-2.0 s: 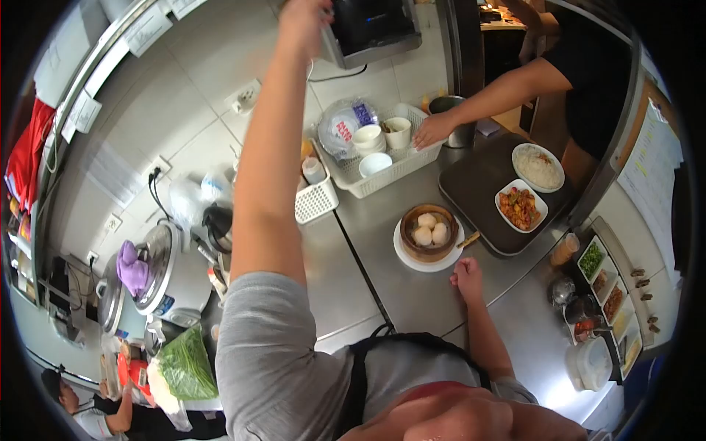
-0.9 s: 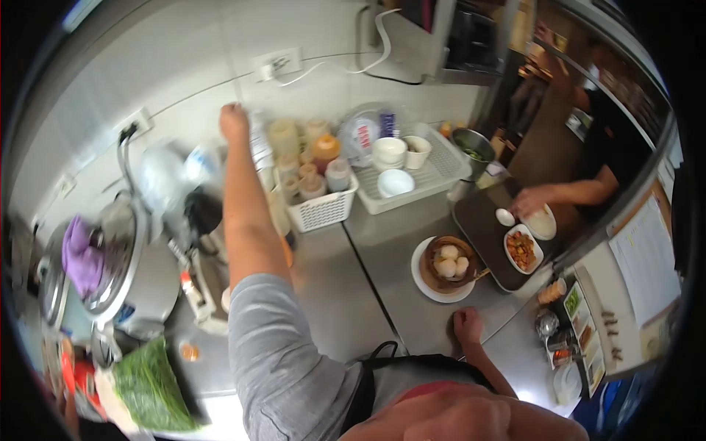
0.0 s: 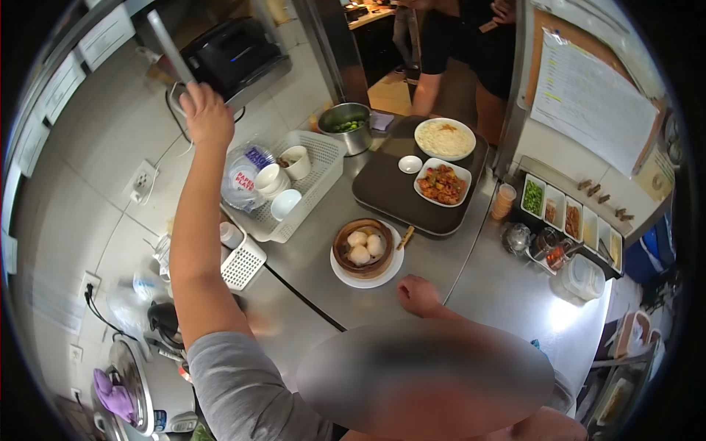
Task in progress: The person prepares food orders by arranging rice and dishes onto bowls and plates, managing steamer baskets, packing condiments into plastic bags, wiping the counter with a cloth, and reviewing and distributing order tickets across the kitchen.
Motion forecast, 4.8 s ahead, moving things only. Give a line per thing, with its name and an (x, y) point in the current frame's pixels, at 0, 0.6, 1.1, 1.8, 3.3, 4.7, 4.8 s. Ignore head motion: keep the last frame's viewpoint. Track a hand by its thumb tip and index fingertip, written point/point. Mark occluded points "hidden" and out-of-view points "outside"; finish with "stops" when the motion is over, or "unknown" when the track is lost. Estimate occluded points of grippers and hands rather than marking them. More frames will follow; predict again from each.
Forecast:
white marker pen with black cap: (169, 47) (331, 112) (380, 156) (378, 169) hidden hidden hidden
left hand: (225, 107)/(214, 95) (324, 89)/(318, 79) (303, 148)/(292, 119) (96, 56)/(100, 62) (382, 335)/(373, 320) (382, 334)/(372, 320) unknown
right hand: (402, 290)/(404, 289) (409, 257)/(415, 243) (379, 169)/(382, 178) (377, 178)/(371, 179) (402, 314)/(396, 310) (411, 310)/(406, 310) (402, 320)/(399, 320)

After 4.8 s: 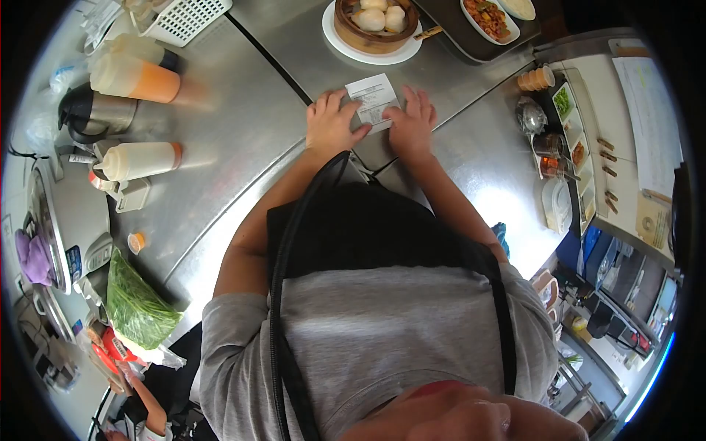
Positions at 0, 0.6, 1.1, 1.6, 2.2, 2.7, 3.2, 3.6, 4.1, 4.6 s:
white printed order ticket: (373, 100) (376, 102) (375, 102) (379, 72) hidden hidden hidden hidden hidden hidden
right hand: (396, 119)/(391, 118) (408, 110)/(409, 99) (390, 111)/(404, 95) (384, 99)/(382, 92) (468, 66)/(481, 54) (468, 67)/(483, 54) (458, 77)/(484, 69) (207, 326)/(184, 317) (197, 311)/(185, 303) (210, 326)/(197, 319)

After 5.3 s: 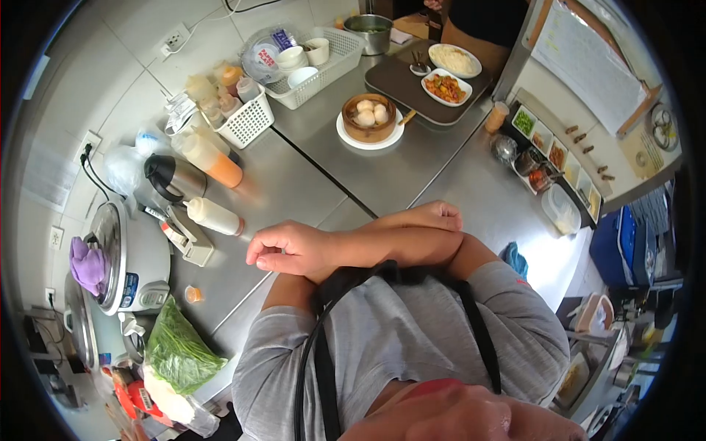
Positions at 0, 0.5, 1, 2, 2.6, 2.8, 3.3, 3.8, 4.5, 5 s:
blue cleaning cloth: (514, 258) (514, 258) (514, 258) (506, 278) (450, 190) (397, 203) (361, 213) stops
white squeeze bottle: (214, 216) (214, 216) (214, 216) (214, 216) (214, 216) (214, 216) (201, 191) (189, 170) stops
small cup of orange sauce: (193, 293) (193, 293) (193, 293) (193, 293) (193, 293) (193, 293) (193, 293) (211, 279) (244, 255) hidden
left hand: (457, 227)/(458, 238) (403, 234)/(403, 235) (341, 241)/(340, 240) (337, 245)/(336, 245) (283, 311)/(280, 310) (261, 270)/(244, 271) (222, 200)/(202, 207) (172, 275)/(162, 272) (250, 262)/(241, 257) (290, 242)/(282, 233)
right hand: (261, 265)/(255, 264) (281, 243)/(275, 238) (364, 210)/(369, 189) (502, 280)/(510, 258) (447, 186)/(443, 173) (386, 201)/(381, 190) (341, 235)/(335, 222) (338, 235)/(334, 222) (341, 234)/(336, 222) (275, 231)/(269, 215)

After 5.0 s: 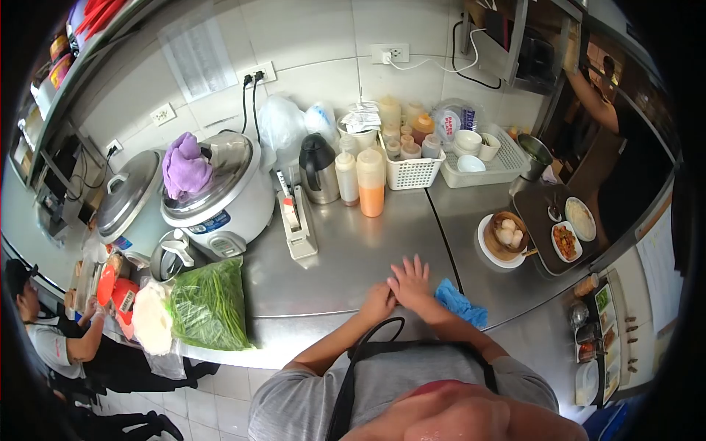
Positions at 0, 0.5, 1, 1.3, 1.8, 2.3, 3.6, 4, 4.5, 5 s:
small clear plastic bag: hidden hidden hidden hidden (343, 78) (448, 205) (448, 244) (426, 263) (437, 275) (417, 289)
left hand: (396, 297)/(394, 286) (309, 151)/(311, 149) (309, 117)/(304, 118) (303, 113)/(303, 115) (330, 95)/(331, 97) (381, 180)/(394, 181) (442, 278)/(444, 264) (447, 290)/(445, 289) (442, 301)/(445, 296) (406, 269)/(408, 266)
right hand: (392, 281)/(396, 265) (391, 279)/(398, 265) (396, 295)/(406, 271) (404, 295)/(406, 274) (409, 286)/(413, 270) (436, 260)/(450, 239) (435, 294)/(429, 276) (442, 261)/(438, 258) (421, 273)/(416, 271) (400, 284)/(400, 283)

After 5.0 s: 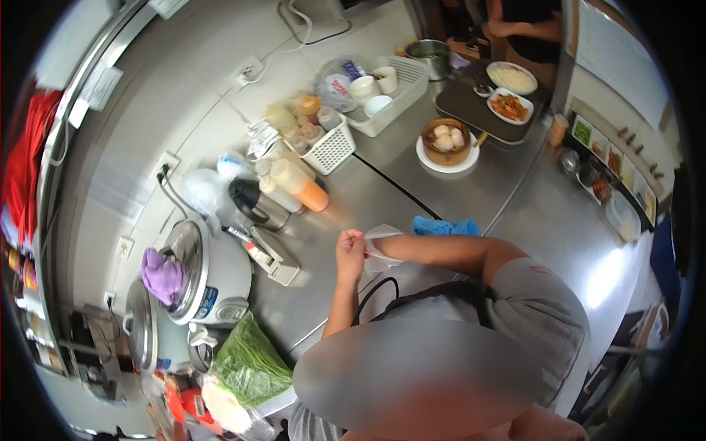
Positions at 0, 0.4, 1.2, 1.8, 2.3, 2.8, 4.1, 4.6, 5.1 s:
small clear plastic bag: (381, 247) (369, 256) (368, 254) (393, 210) (379, 231) (393, 221) (371, 242) (366, 239) (368, 252)
left hand: (360, 236)/(360, 234) (352, 239)/(345, 228) (407, 269)/(401, 254) (396, 238)/(402, 232) (373, 243)/(380, 237) (393, 256)/(396, 259) (370, 239)/(370, 235) (366, 238)/(364, 236) (360, 239)/(356, 242)
right hand: (362, 253)/(362, 252) (372, 241)/(362, 233) (372, 258)/(372, 254) (392, 186)/(384, 195) (399, 225)/(395, 223) (395, 199)/(393, 203) (375, 236)/(374, 235) (372, 243)/(368, 238) (368, 233)/(369, 237)

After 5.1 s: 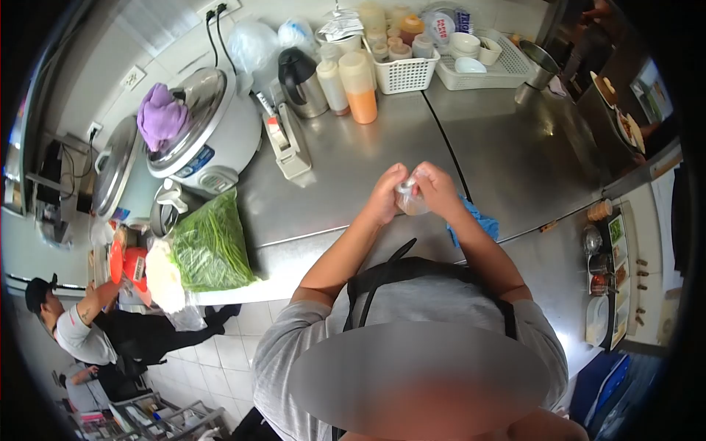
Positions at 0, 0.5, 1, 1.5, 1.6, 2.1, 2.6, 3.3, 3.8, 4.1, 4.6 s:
small cup of orange sauce: (411, 202) (377, 179) (348, 161) (325, 147) (325, 147) (325, 147) (325, 147) (325, 147) hidden hidden hidden
small clear plastic bag: (410, 195) (421, 186) (327, 144) (328, 145) (328, 145) (328, 145) (328, 145) (328, 145) hidden hidden hidden
wooden clothespin: (547, 226) (547, 226) (547, 226) (546, 226) (546, 226) (629, 216) (632, 215) stops
left hand: (411, 178)/(404, 178) (413, 199)/(405, 195) (331, 148)/(324, 140) (343, 175)/(326, 159) (353, 184)/(337, 167) (453, 222)/(449, 201) (450, 220)/(447, 201) (455, 220)/(445, 203) (482, 236)/(482, 213) (518, 326)/(532, 311) (531, 368)/(540, 358)
right hand: (418, 176)/(415, 181) (427, 174)/(426, 176) (455, 231)/(463, 211) (551, 226)/(553, 218) (552, 230)/(551, 222) (628, 225)/(627, 223) (634, 210)/(633, 209) (553, 332)/(559, 324) (476, 407)/(483, 403) outside outside

